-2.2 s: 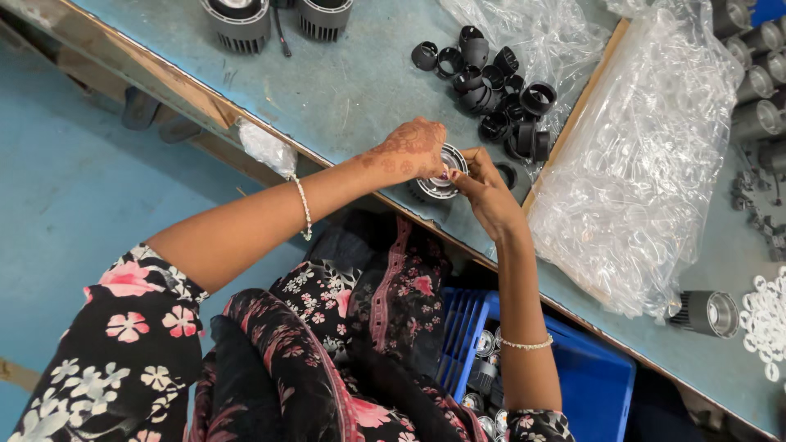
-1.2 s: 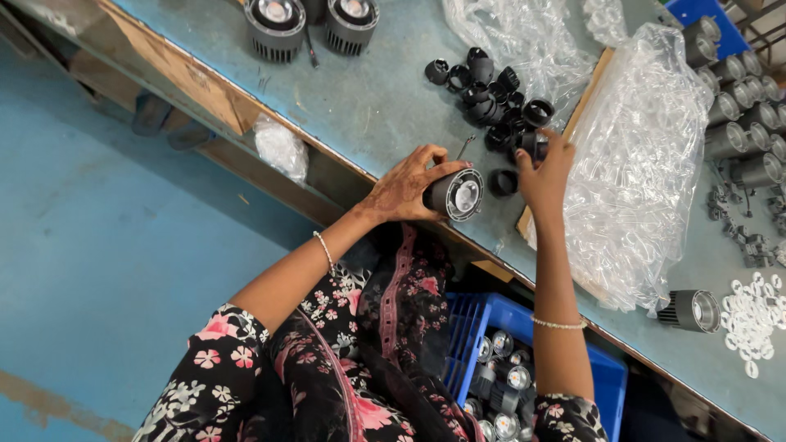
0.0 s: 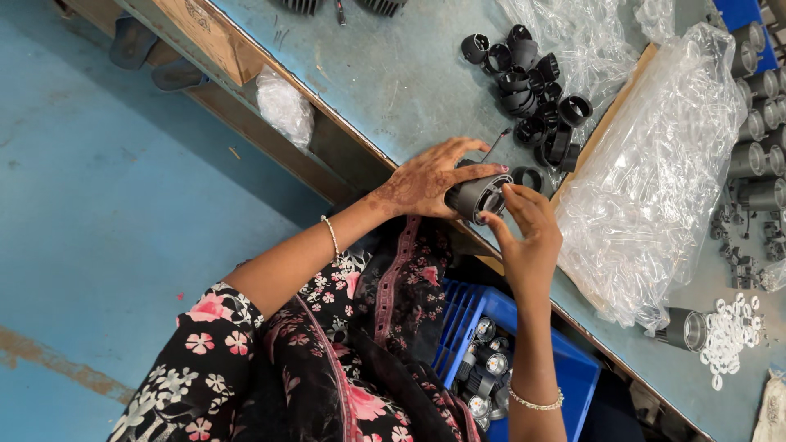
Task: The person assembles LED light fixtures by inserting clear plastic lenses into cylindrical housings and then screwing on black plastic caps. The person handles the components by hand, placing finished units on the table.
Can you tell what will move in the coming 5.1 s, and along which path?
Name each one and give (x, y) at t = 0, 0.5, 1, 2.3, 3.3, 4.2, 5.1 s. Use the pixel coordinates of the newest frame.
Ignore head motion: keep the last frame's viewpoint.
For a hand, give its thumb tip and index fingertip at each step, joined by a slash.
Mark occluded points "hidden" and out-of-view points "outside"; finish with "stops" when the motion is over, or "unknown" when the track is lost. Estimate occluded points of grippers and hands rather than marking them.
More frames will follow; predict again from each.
grey cylindrical LED housing: (476, 196) (479, 197) (480, 195) (482, 175) (475, 164) (469, 165) (471, 170)
small black plastic insert: (491, 200) (495, 201) (493, 200) (565, 140) hidden hidden hidden
black plastic ring cap: hidden hidden hidden hidden (555, 148) (477, 165) (478, 168)
left hand: (472, 220)/(506, 168) (471, 218)/(509, 170) (459, 213)/(508, 167) (474, 207)/(489, 144) (472, 201)/(476, 132) (469, 203)/(475, 133) (468, 208)/(470, 142)
right hand: (483, 212)/(503, 186) (486, 211)/(505, 190) (486, 206)/(506, 182) (571, 154)/(573, 135) (569, 144)/(562, 128) (480, 183)/(477, 136) (471, 189)/(479, 142)

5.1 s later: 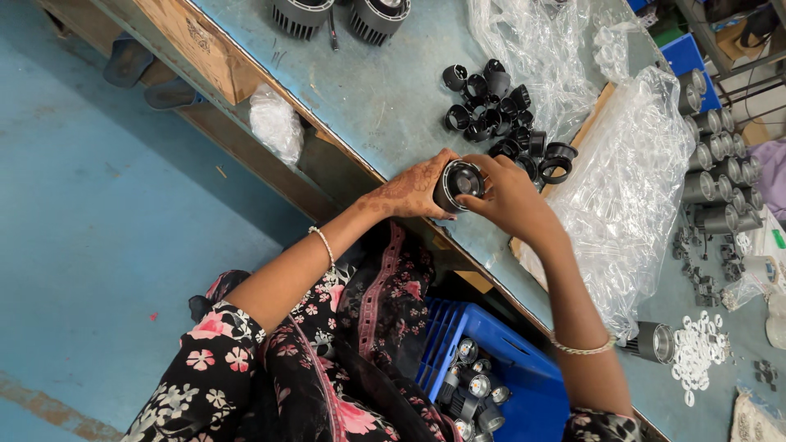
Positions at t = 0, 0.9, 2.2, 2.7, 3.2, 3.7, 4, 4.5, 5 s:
grey cylindrical LED housing: (458, 187) (459, 186) (453, 187) (450, 192) (451, 194) (459, 192) (459, 193) (458, 193) (461, 203)
black plastic ring cap: (465, 184) (466, 185) (461, 185) (458, 188) (458, 191) (465, 188) (467, 193) (466, 187) (468, 203)
left hand: (456, 222)/(458, 161) (454, 221)/(458, 160) (455, 221)/(462, 161) (451, 225)/(459, 165) (449, 229)/(461, 171) (464, 225)/(459, 155) (452, 227)/(464, 166) (459, 228)/(466, 166) (450, 237)/(479, 182)
right hand: (460, 203)/(466, 161) (468, 207)/(461, 167) (450, 194)/(467, 159) (442, 182)/(472, 173) (444, 195)/(468, 178) (453, 187)/(475, 172) (465, 212)/(469, 172) (450, 183)/(479, 178) (463, 224)/(477, 180)

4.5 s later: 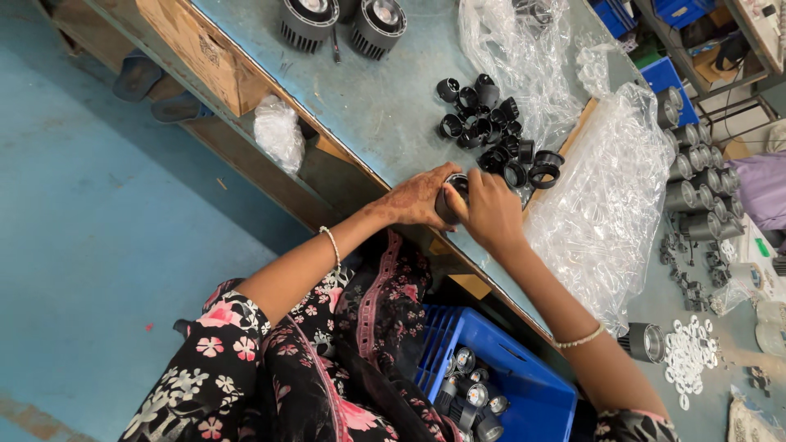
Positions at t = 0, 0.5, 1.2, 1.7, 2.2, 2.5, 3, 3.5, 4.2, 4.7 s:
grey cylindrical LED housing: (452, 199) (455, 208) (472, 218) (480, 214) (477, 217) (475, 214) (481, 215) (481, 217) (474, 217) (469, 218)
black plastic ring cap: (459, 193) (462, 207) (480, 215) (490, 211) (492, 197) hidden hidden hidden (491, 201) (482, 212)
left hand: (454, 233)/(459, 174) (446, 241)/(472, 189) (465, 245)/(472, 190) (470, 239)/(482, 184) (463, 240)/(479, 181) (463, 241)/(478, 182) (464, 242)/(488, 180) (461, 249)/(482, 192) (461, 251)/(478, 197) (461, 249)/(477, 189)
right hand: (444, 189)/(472, 184) (458, 228)/(470, 186) (467, 218)/(493, 215) (487, 208)/(498, 225) (482, 201)/(493, 211) (483, 190)/(488, 206) (490, 197)/(492, 213) (495, 195)/(492, 214) (484, 194)/(489, 212) (474, 219)/(484, 203)

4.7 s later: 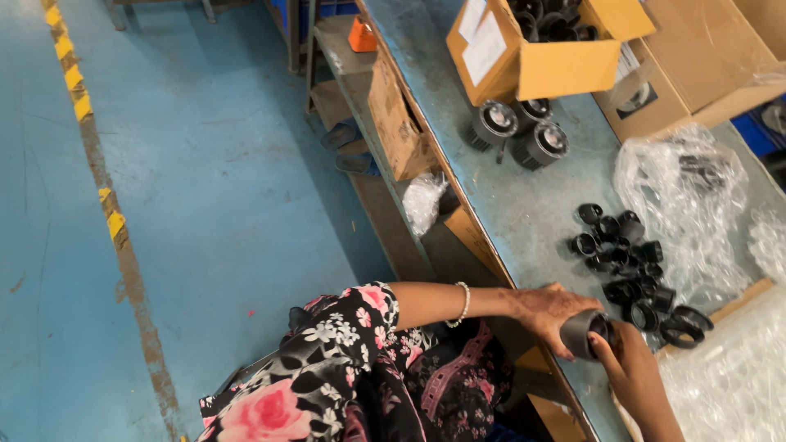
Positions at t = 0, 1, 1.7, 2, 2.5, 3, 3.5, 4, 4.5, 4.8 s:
grey cylindrical LED housing: (585, 335) (582, 335) (586, 335) (585, 333) (586, 330) (581, 330) (581, 328) (576, 330) (578, 325) (573, 324)
black plastic ring cap: (602, 335) (605, 335) (600, 336) (605, 334) (596, 332) (598, 330) (595, 329) (589, 328) (591, 320) (588, 320)
left hand: (566, 362)/(601, 312) (561, 355)/(605, 316) (565, 357)/(608, 313) (563, 357)/(605, 312) (567, 356)/(603, 310) (565, 355)/(600, 309) (570, 358)/(599, 309) (561, 362)/(594, 309) (568, 355)/(592, 300) (565, 352)/(589, 302)
right hand: (591, 338)/(606, 329) (588, 339)/(617, 327) (587, 335)/(617, 340) (600, 356)/(623, 327) (585, 334)/(613, 342) (585, 337)/(617, 327) (585, 322)/(613, 343) (583, 325)/(605, 338) (585, 314)/(601, 346) (584, 311)/(598, 343)

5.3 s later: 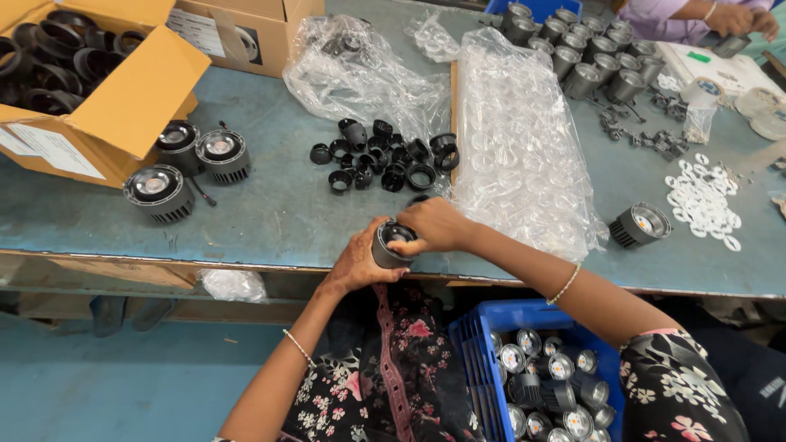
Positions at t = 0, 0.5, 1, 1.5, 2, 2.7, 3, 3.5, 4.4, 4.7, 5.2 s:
grey cylindrical LED housing: (393, 246) (387, 240) (393, 243) (393, 242) (403, 230) (401, 225) (404, 222) (417, 210) (429, 209) (433, 210) (425, 215)
black plastic ring cap: (398, 235) (392, 232) (397, 236) (398, 232) (403, 217) (393, 210) (392, 206) (410, 194) hidden hidden hidden
left hand: (404, 275)/(392, 221) (405, 266)/(380, 214) (405, 271)/(383, 213) (411, 268)/(383, 213) (421, 255)/(392, 209) (419, 247)/(387, 199) (423, 241)/(388, 202) (427, 232)/(400, 187) (434, 239)/(417, 192) (438, 240)/(412, 193) (435, 242)/(405, 194)
right hand: (395, 252)/(414, 231) (384, 240)/(415, 232) (404, 255)/(401, 220) (388, 239)/(426, 234) (391, 226)/(426, 230) (383, 218)/(415, 215) (383, 208)/(413, 212) (401, 198)/(426, 206) (417, 196)/(440, 212) (423, 198)/(420, 194) (411, 192)/(428, 209)

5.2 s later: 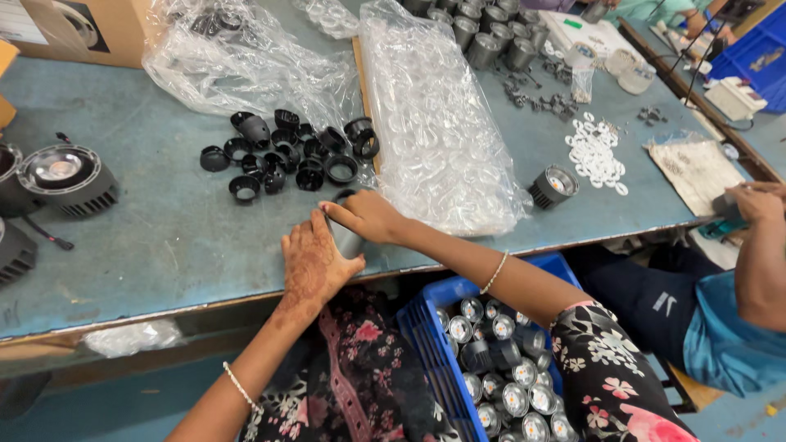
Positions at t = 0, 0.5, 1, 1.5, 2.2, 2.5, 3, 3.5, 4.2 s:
grey cylindrical LED housing: (345, 233) (340, 236) (338, 240) (340, 249) (308, 234) (259, 186) (167, 98) stops
left hand: (362, 258)/(319, 210) (360, 258)/(321, 213) (358, 267)/(318, 220) (360, 278)/(322, 225) (339, 252)/(286, 216) (296, 197)/(230, 179) (204, 113)/(129, 82) (335, 177)/(322, 152) (329, 186)/(327, 175)
right hand: (326, 209)/(348, 221) (327, 214)/(349, 221) (328, 235)/(361, 232) (354, 259)/(345, 222) (348, 241)/(363, 214) (348, 234)/(365, 216) (356, 220)/(365, 224) (360, 224)/(369, 227) (484, 262)/(496, 247)

